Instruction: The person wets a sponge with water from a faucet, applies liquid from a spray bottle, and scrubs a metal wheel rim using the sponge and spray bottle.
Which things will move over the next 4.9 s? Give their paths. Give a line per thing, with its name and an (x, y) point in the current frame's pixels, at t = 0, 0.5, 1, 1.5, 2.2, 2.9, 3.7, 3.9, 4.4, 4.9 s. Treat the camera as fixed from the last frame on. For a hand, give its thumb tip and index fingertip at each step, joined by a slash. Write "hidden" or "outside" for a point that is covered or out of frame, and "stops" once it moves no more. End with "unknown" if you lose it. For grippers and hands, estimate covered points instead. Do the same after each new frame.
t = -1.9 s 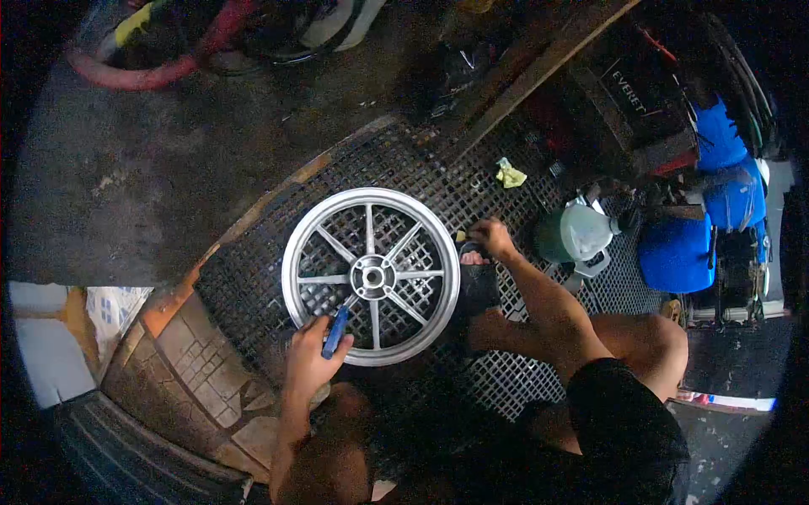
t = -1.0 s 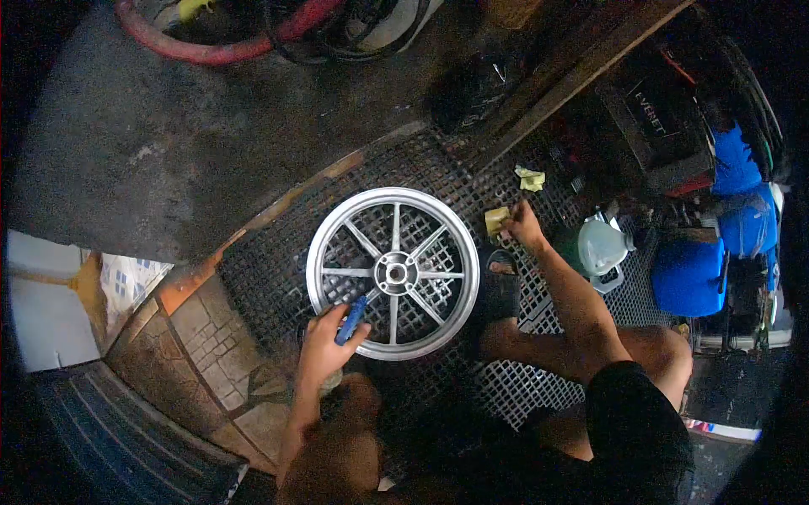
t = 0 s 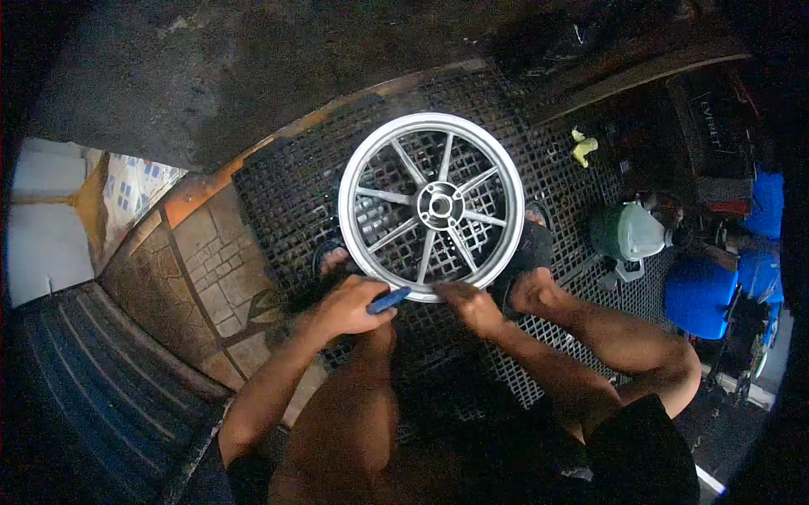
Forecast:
spray bottle with blue trigger: (341, 321) (332, 328) (347, 319) (369, 317) (364, 316) (311, 288) (296, 277) (267, 268) (287, 169) (280, 174)
small worn scrubbing sponge: (446, 292) (428, 289) (452, 289) (489, 270) (506, 248) (460, 292) (424, 299) (458, 296) (493, 266) (517, 194)
left hand: (393, 317)/(389, 295) (390, 326)/(387, 308) (403, 315)/(397, 293) (425, 308)/(413, 290) (417, 300)/(406, 275) (344, 250)/(334, 240) (311, 227)/(304, 221) (256, 208)/(255, 200) (292, 139)/(247, 124) (372, 257)/(337, 227)
right hand: (455, 302)/(440, 285) (447, 311)/(433, 295) (452, 308)/(441, 290) (506, 286)/(488, 272) (518, 253)/(505, 246) (472, 299)/(452, 289) (549, 293)/(534, 305) (546, 297)/(530, 309) (509, 270)/(495, 253) (530, 222)/(516, 211)

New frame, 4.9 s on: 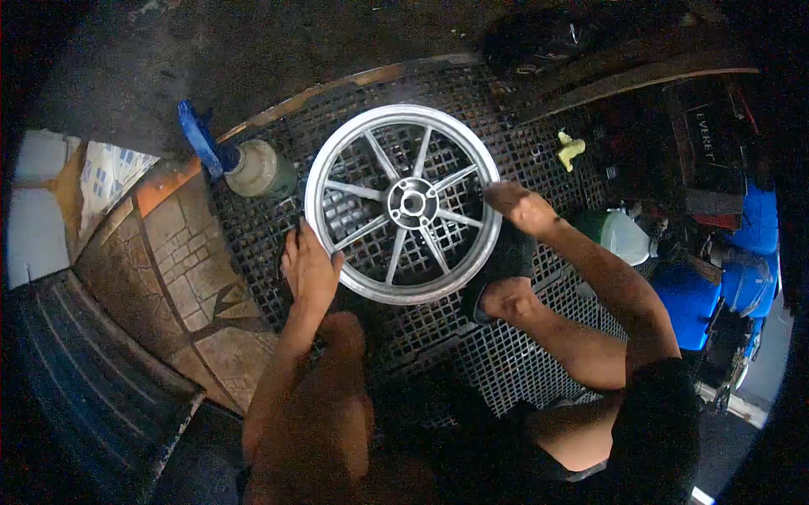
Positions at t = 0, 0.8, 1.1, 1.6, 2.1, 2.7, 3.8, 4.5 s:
silver spoked wheel rim: (408, 203) (410, 200) (414, 202) (414, 199) (410, 189) (412, 188) (415, 185) (414, 196)
small worn scrubbing sponge: (497, 194) (498, 226) (482, 268) (499, 230) (397, 286) (472, 254) (486, 247) (468, 263)
left hand: (338, 255)/(303, 222) (336, 249)/(307, 221) (350, 262)/(326, 244) (339, 249)/(307, 221) (342, 238)/(309, 217) (326, 212)/(299, 186) (360, 254)/(331, 232) (334, 228)/(307, 200)
right hand: (509, 224)/(494, 213) (513, 231)/(497, 224) (494, 275)/(482, 260) (511, 235)/(499, 227) (419, 306)/(398, 290) (487, 275)/(466, 258) (500, 255)/(484, 246) (469, 284)/(452, 272)

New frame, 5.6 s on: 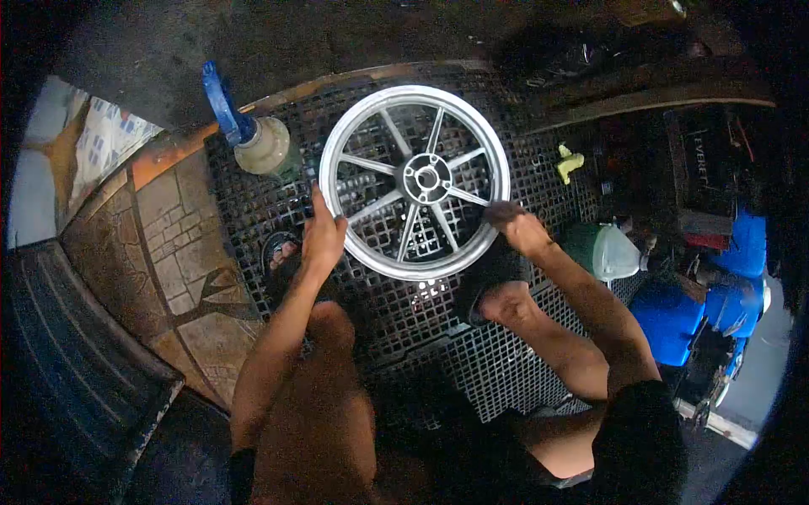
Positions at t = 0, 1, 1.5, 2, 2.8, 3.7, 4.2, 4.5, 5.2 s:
small worn scrubbing sponge: (497, 213) (448, 272) (448, 271) (459, 263) (494, 227) (495, 240) (406, 275) (392, 272) (446, 273)
left hand: (340, 219)/(310, 185) (352, 240)/(315, 207) (341, 218)/(312, 188) (344, 201)/(314, 167) (340, 203)/(313, 159) (348, 231)/(315, 194) (349, 227)/(316, 189) (346, 226)/(318, 187) (348, 210)/(315, 174)
right hand: (501, 240)/(498, 237) (456, 290)/(439, 273) (450, 292)/(433, 273) (477, 279)/(462, 258) (500, 242)/(485, 234) (492, 265)/(476, 254) (412, 298)/(397, 277) (408, 298)/(388, 276) (486, 266)/(465, 259)

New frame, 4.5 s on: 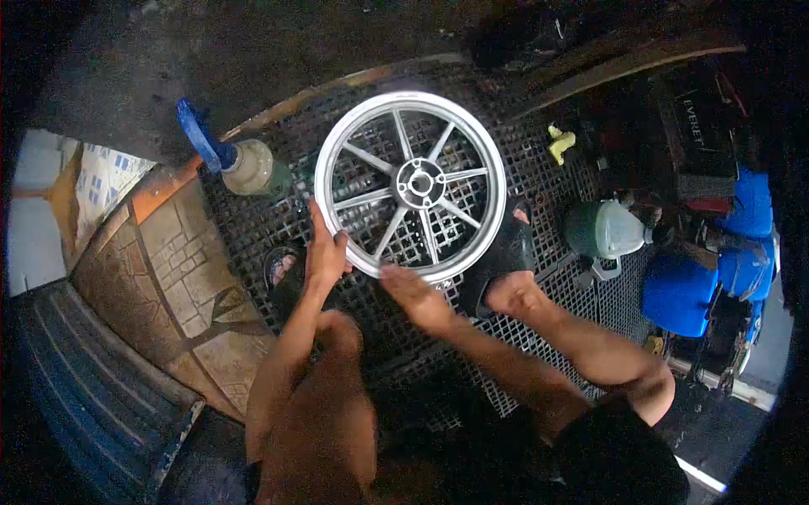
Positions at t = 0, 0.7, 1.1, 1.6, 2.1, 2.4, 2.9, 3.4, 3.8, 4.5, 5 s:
small worn scrubbing sponge: (391, 274) (445, 269) (495, 206) (460, 229) (438, 244) (451, 244) (360, 216) (362, 241) (386, 114) (456, 158) (497, 173)
left hand: (340, 234)/(308, 200) (340, 218)/(304, 188) (345, 231)/(307, 208) (342, 231)/(307, 205) (342, 233)/(307, 207) (341, 233)/(308, 207) (336, 228)/(316, 210) (334, 229)/(314, 206) (345, 234)/(310, 205) (387, 282)/(395, 256) (386, 274)/(396, 262)
right hand: (410, 298)/(387, 278) (484, 258)/(463, 253) (507, 230)/(494, 222) (462, 244)/(456, 225) (451, 262)/(432, 241) (465, 257)/(444, 245) (366, 236)/(357, 216) (377, 252)/(360, 234) (402, 130)/(386, 116) (471, 172)/(456, 153) (499, 189)/(485, 166)

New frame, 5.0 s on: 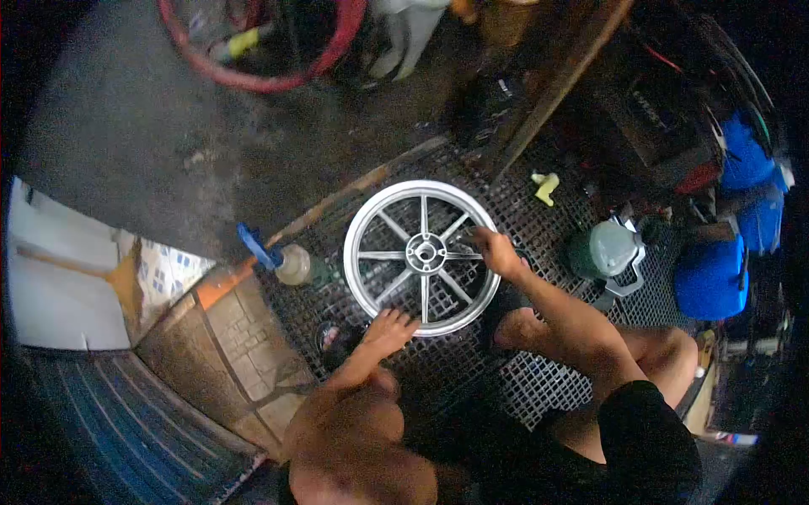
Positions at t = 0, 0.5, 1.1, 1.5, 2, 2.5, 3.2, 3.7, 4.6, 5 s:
silver spoked wheel rim: (423, 256) (448, 270) (415, 309) (406, 300) (410, 288) (422, 266) (417, 266) (455, 294) (437, 270) (437, 270)
small worn scrubbing sponge: (477, 235) (558, 195) (470, 277) (423, 290) (429, 285) (440, 270) (456, 273) (617, 229) (561, 231) (455, 225)
left hand: (408, 331)/(414, 321) (486, 292)/(461, 269) (462, 339)/(457, 267) (416, 309)/(399, 240) (411, 324)/(375, 247) (421, 300)/(398, 220) (438, 257)/(396, 236) (494, 361)/(498, 351) (285, 287)/(262, 253) (289, 249)/(247, 227)
right hand: (482, 247)/(466, 232) (572, 197)/(563, 188) (477, 277)/(467, 262) (440, 304)/(420, 291) (448, 302)/(432, 284) (455, 284)/(441, 267) (474, 281)/(457, 272) (621, 230)/(616, 223) (573, 240)/(558, 231) (455, 231)/(451, 227)

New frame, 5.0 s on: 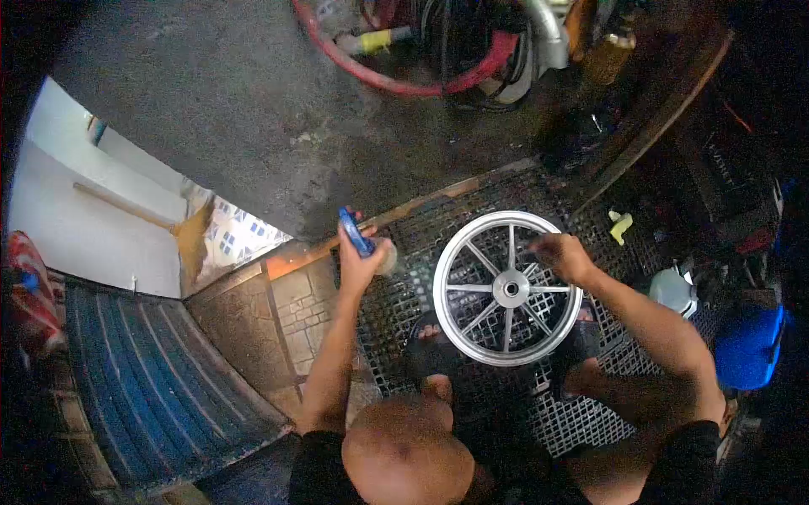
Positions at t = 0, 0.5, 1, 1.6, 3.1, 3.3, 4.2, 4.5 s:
spray bottle with blue trigger: (374, 252) (393, 317) (403, 329) (389, 354) (418, 365) (430, 366) (438, 361) (438, 356)
small worn scrubbing sponge: (540, 249) (455, 250) (447, 245) (442, 294) (521, 359) (524, 358) (572, 310) (574, 314)
left hand: (382, 241)/(344, 212) (431, 287)/(427, 277) (431, 297)/(422, 288) (417, 322)/(409, 313) (472, 372)/(472, 359) (481, 372)/(481, 357) (488, 356)/(486, 340) (486, 349)/(483, 332)
right hand: (539, 255)/(535, 250) (464, 251)/(460, 242) (450, 264)/(451, 241) (444, 311)/(442, 288) (538, 367)/(534, 358) (541, 367)/(537, 360) (577, 321)/(579, 319) (582, 312)/(574, 305)

